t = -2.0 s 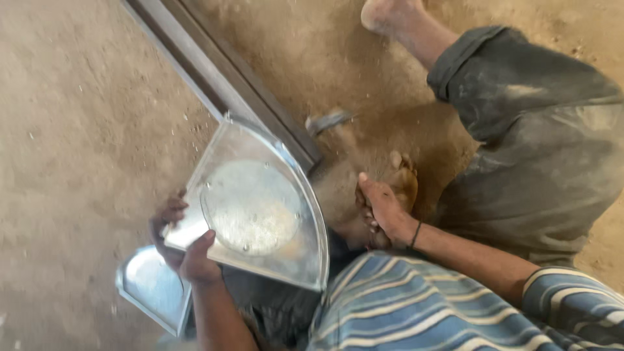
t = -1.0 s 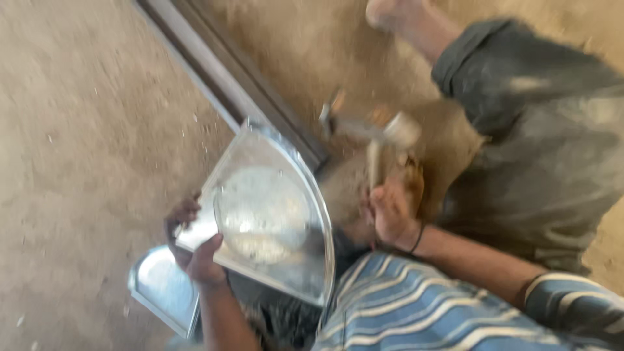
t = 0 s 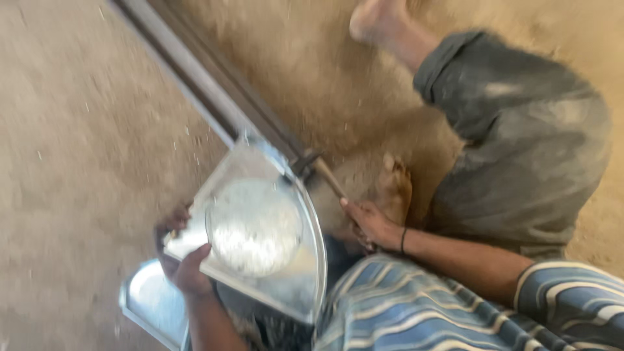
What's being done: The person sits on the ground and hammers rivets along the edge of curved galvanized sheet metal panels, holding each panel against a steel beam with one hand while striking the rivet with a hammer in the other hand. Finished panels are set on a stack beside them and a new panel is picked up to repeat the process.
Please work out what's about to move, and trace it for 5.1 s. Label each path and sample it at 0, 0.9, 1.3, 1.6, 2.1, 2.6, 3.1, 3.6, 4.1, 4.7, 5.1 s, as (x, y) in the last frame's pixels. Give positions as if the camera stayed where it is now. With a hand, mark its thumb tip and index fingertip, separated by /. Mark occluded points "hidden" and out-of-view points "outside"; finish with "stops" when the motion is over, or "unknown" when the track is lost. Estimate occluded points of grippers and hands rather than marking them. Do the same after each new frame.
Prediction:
wooden-handled hammer: (331, 182) (345, 168) (328, 174) (328, 172) (351, 161) (322, 178) (348, 160) (328, 184) (325, 183) (350, 169) (345, 167)
quarter-circle metal panel: (253, 228) (252, 229) (253, 236) (251, 234) (253, 234) (257, 241) (257, 239) (256, 237) (255, 233) (259, 243) (262, 249)
left hand: (206, 252)/(181, 226) (200, 254)/(174, 223) (202, 256)/(179, 229) (201, 254)/(178, 226) (200, 251)/(179, 222) (203, 258)/(186, 229) (204, 255)/(184, 229) (206, 254)/(184, 228) (206, 248)/(184, 226) (148, 229)/(204, 232) (148, 232)/(204, 234)
right hand: (346, 196)/(354, 218) (354, 188)/(360, 216) (345, 190)/(354, 216) (346, 193)/(345, 202) (355, 186)/(356, 212) (346, 196)/(347, 206) (355, 184)/(358, 210) (346, 194)/(354, 219) (321, 203)/(330, 207) (349, 199)/(359, 200) (365, 207)/(373, 207)

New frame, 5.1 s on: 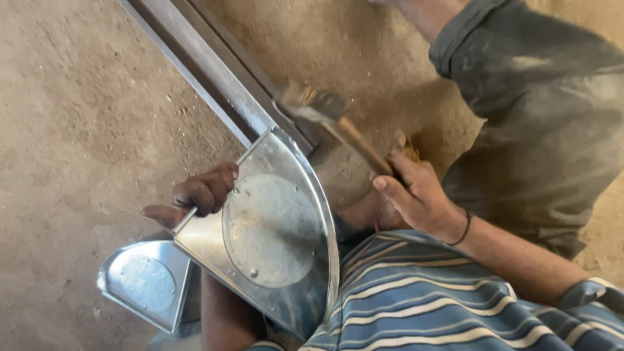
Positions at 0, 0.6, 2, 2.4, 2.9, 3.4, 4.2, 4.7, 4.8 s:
wooden-handled hammer: (356, 141) (341, 155) (332, 155) (350, 133) (336, 155) (351, 137) (332, 139) (322, 152) (330, 136)
quarter-circle metal panel: (269, 230) (274, 231) (279, 247) (272, 245) (279, 247) (278, 246) (272, 235) stops
left hand: (138, 213)/(203, 214) (147, 207)/(209, 212) (162, 208)/(220, 219) (153, 198)/(214, 216) (157, 201)/(213, 216) (157, 205)/(213, 220) (144, 198)/(203, 213) (133, 187)/(196, 208) (136, 189)/(196, 208)
right hand: (378, 184)/(384, 184) (359, 177)/(365, 197) (349, 183)/(356, 199) (362, 167)/(364, 189) (351, 170)/(358, 189) (357, 164)/(357, 185) (345, 165)/(350, 187) (342, 164)/(347, 186) (341, 163)/(346, 184)

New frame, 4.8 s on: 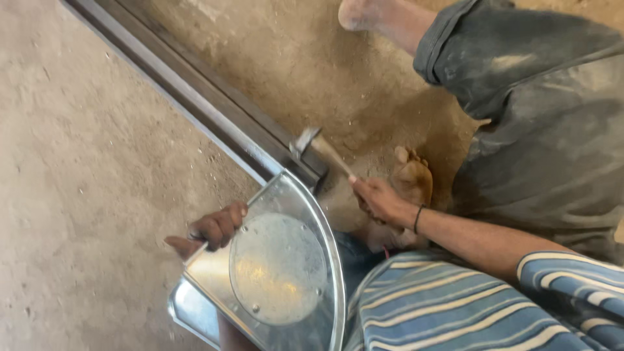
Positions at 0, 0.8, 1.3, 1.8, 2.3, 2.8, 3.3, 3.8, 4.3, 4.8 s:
wooden-handled hammer: (336, 161) (334, 180) (357, 175) (343, 171) (333, 178) (336, 172) (347, 171) (359, 166) stops
quarter-circle metal panel: (278, 268) (283, 264) (283, 263) (284, 273) (281, 275) (280, 277) (288, 276) (295, 261) (299, 257) (233, 155)
left hand: (163, 244)/(214, 251) (172, 246)/(220, 251) (179, 248)/(221, 252) (182, 257)/(224, 262) (174, 245)/(218, 256) (173, 243)/(219, 256) (181, 252)/(225, 252) (234, 293)/(241, 273) (250, 273)/(248, 268) (175, 194)/(185, 178)
right hand: (351, 185)/(359, 205) (351, 199)/(360, 215) (365, 196)/(373, 219) (358, 193)/(368, 215) (350, 196)/(362, 216) (354, 183)/(363, 206) (348, 187)/(361, 198) (354, 177)/(364, 186) (355, 175)/(365, 183) (353, 183)/(362, 193)

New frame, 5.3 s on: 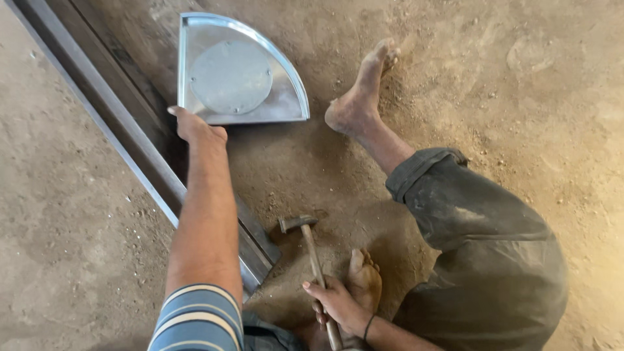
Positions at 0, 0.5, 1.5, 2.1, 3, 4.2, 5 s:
quarter-circle metal panel: (232, 78) (223, 137) stops
quarter-circle metal panel: (61, 349) (61, 349) outside outside (194, 288) (112, 334) (114, 283)
left hand: (161, 93)/(189, 93) (115, 266)/(112, 255) outside outside (205, 314)/(185, 306) (143, 348)/outside (153, 310)/(89, 333)
right hand: (304, 283)/(312, 292) (304, 271)/(311, 282) (295, 259)/(305, 264) (286, 273)/(295, 270) (294, 283)/(294, 285) (268, 264)/(269, 260) (248, 245)/(246, 240)

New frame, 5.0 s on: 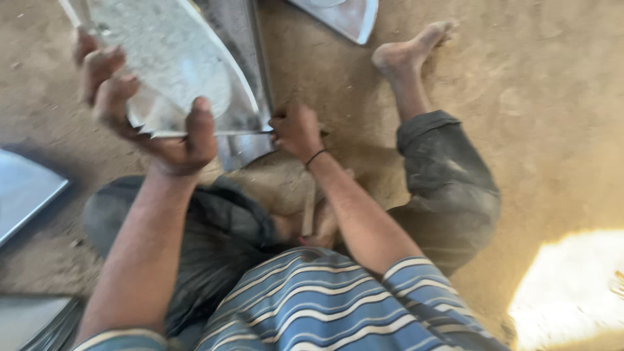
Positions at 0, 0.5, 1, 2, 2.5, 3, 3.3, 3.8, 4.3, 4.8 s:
wooden-handled hammer: (311, 185) (311, 185) (322, 173) (303, 159) (301, 151) (323, 148) (306, 156) (344, 157) (302, 155) (296, 165)
quarter-circle metal panel: (166, 57) hidden hidden (168, 42) (168, 42) (177, 41) (182, 38) (193, 60) (191, 54) (194, 63)
right hand: (267, 121)/(265, 117) (282, 99)/(282, 102) (304, 188)/(320, 162) (309, 185)/(309, 184) (308, 173)/(306, 184) (315, 172)/(306, 191) (301, 178)/(294, 199) (327, 182)/(316, 197) (302, 177)/(295, 201) (302, 182)/(296, 204)

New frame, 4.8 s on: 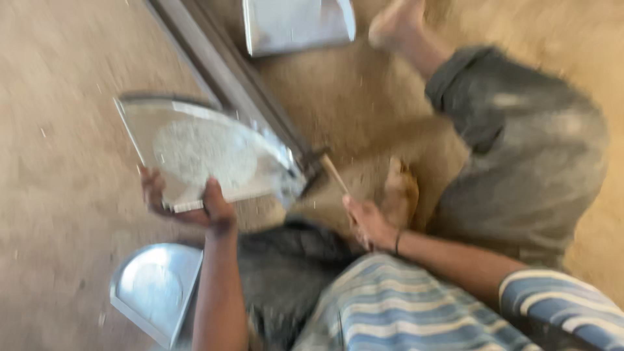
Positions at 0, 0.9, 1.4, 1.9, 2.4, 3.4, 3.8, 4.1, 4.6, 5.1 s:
wooden-handled hammer: (336, 177) (354, 167) (326, 175) (347, 153) (332, 173) (337, 156) (347, 145) (341, 170) (335, 178) (341, 152)
quarter-circle metal panel: (203, 153) (214, 158) (220, 163) (214, 158) (213, 155) (222, 168) (224, 166) (224, 166) (225, 170) (228, 175)
left hand: (210, 182)/(161, 177) (211, 189)/(163, 183) (213, 195)/(165, 189) (211, 193)/(162, 183) (209, 192)/(161, 188) (209, 204)/(166, 190) (208, 203)/(166, 190) (209, 200)/(164, 188) (209, 206)/(165, 193) (208, 213)/(168, 195)

